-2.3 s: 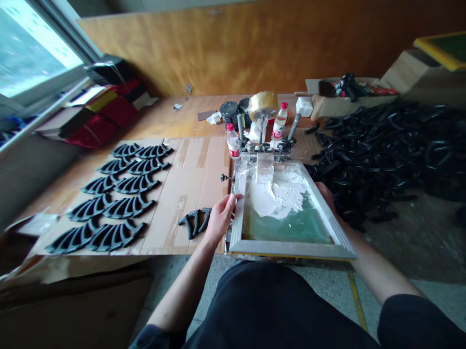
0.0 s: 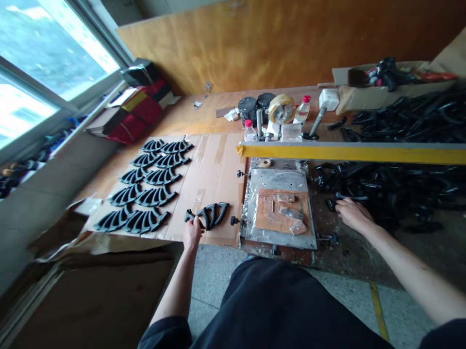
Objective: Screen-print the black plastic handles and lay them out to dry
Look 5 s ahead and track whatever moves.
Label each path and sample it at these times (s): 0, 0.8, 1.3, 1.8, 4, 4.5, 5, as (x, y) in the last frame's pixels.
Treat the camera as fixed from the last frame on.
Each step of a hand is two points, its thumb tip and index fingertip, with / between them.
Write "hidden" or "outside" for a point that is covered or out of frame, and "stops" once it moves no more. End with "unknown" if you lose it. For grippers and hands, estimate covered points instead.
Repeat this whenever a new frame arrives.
hinged screen-printing frame: (349, 151) (355, 155) (291, 205) (291, 204) (353, 145) (295, 206) (292, 204)
ink-covered squeegee: (291, 133) (291, 133) (285, 178) (285, 202) hidden (287, 174) (285, 217)
black plastic handle: hidden (282, 206) hidden hidden (191, 226) stops
left hand: (202, 215)/(205, 221) (239, 157)/(262, 161) (259, 213)/(255, 202) (259, 213)/(256, 204) (235, 154)/(248, 158) (258, 211)/(255, 200) (259, 213)/(256, 204)

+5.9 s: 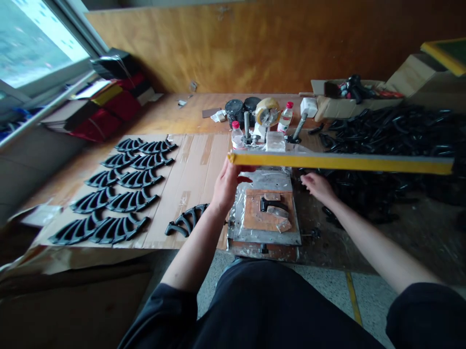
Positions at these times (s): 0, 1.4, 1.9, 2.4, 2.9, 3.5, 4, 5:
hinged screen-printing frame: (331, 161) (289, 149) stops
bunch of black plastic handles: (186, 220) (186, 220) (179, 219) (172, 214) (172, 203) (167, 170) (184, 132) (186, 137)
black plastic handle: (275, 205) (166, 235) hidden hidden hidden hidden hidden hidden
left hand: (231, 154)/(246, 153) (177, 229)/(178, 237) (183, 226)/(178, 231) (180, 226)/(177, 229) (189, 220)/(181, 211) (185, 188)/(182, 180) (195, 142)/(193, 139) (198, 180)/(196, 178)
right hand: (300, 177)/(301, 182) (288, 207)/(274, 200) (225, 214)/(221, 215) (195, 223)/(199, 218) (195, 221)/(197, 211) (190, 213)/(187, 206) (195, 212)/(196, 195) (233, 207)/(232, 192)

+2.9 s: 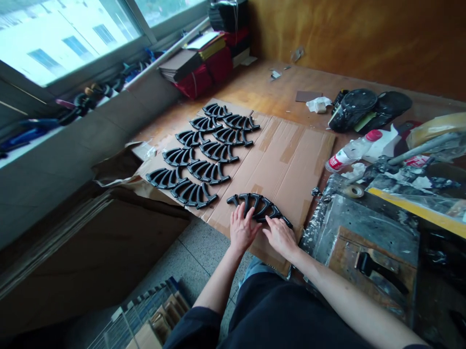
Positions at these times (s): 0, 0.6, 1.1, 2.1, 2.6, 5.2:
hinged screen-printing frame: (422, 206) (422, 206) (422, 206) (422, 206) outside outside
bunch of black plastic handles: (258, 207) (259, 163) (279, 118) (280, 124) stops
left hand: (258, 223)/(252, 209) (262, 184)/(261, 174) (283, 132)/(281, 127) (275, 180)/(271, 175) outside unknown
right hand: (265, 229)/(266, 217) (264, 219)/(260, 207) (261, 214)/(265, 193) (332, 253)/(332, 230) outside outside/(462, 333)

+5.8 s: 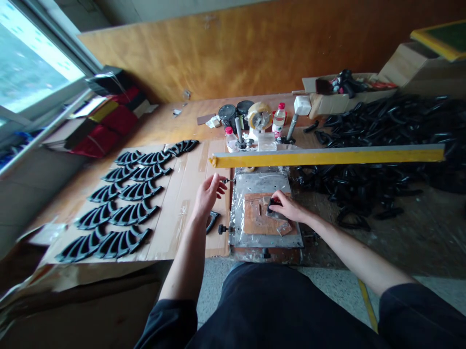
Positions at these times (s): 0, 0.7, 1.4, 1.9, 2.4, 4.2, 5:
hinged screen-printing frame: (320, 156) (288, 205) (278, 207) (279, 208) (326, 158) (283, 210) (279, 207)
ink-covered squeegee: (267, 142) (267, 142) (276, 216) (266, 183) (265, 143) (265, 143) (269, 205)
black plastic handle: (275, 204) hidden hidden hidden (270, 206) (195, 223) (195, 223)
left hand: (217, 175)/(225, 181) (237, 194)/(243, 192) (246, 212)/(243, 204) (245, 211)/(242, 201) (225, 168)/(237, 165) (241, 209)/(243, 202) (247, 216)/(243, 208)

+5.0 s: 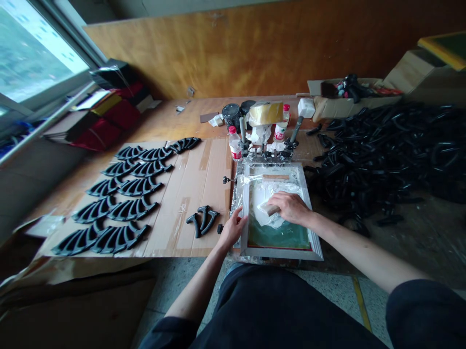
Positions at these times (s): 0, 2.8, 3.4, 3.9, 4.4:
hinged screen-printing frame: (279, 209) (282, 210) (278, 209) (279, 209) (327, 172)
ink-covered squeegee: (271, 207) (267, 176) (270, 220) (269, 205) (265, 148)
left hand: (247, 217)/(243, 208) (240, 210)/(242, 202) (245, 217)/(243, 207) (246, 217)/(242, 206) (221, 168)/(238, 165)
right hand: (279, 211)/(271, 213) (318, 181)/(315, 179) (281, 217)/(275, 222) (271, 210)/(265, 206) (306, 175)/(305, 181)

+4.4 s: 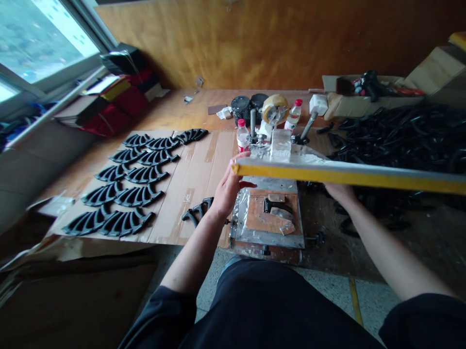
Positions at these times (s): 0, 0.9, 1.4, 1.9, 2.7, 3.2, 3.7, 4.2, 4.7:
hinged screen-printing frame: (339, 172) (337, 155) (337, 155) (293, 208) (283, 205) (284, 207) (343, 146) (279, 150) (279, 150)
ink-covered squeegee: (281, 146) (281, 146) (281, 146) (281, 146) (283, 215) (277, 187) hidden hidden hidden
black plastic handle: (277, 206) (204, 220) (185, 224) stops
black plastic handle: hidden (344, 224) (274, 205) hidden hidden hidden (276, 208) (252, 211) (161, 239)
bunch of black plastic handles: (199, 209) (199, 209) (199, 209) (199, 209) (199, 209) (199, 209) (199, 209) (199, 209) (156, 216)
right hand: (316, 174)/(314, 179) (348, 228)/(343, 220) (279, 204)/(285, 203) unknown

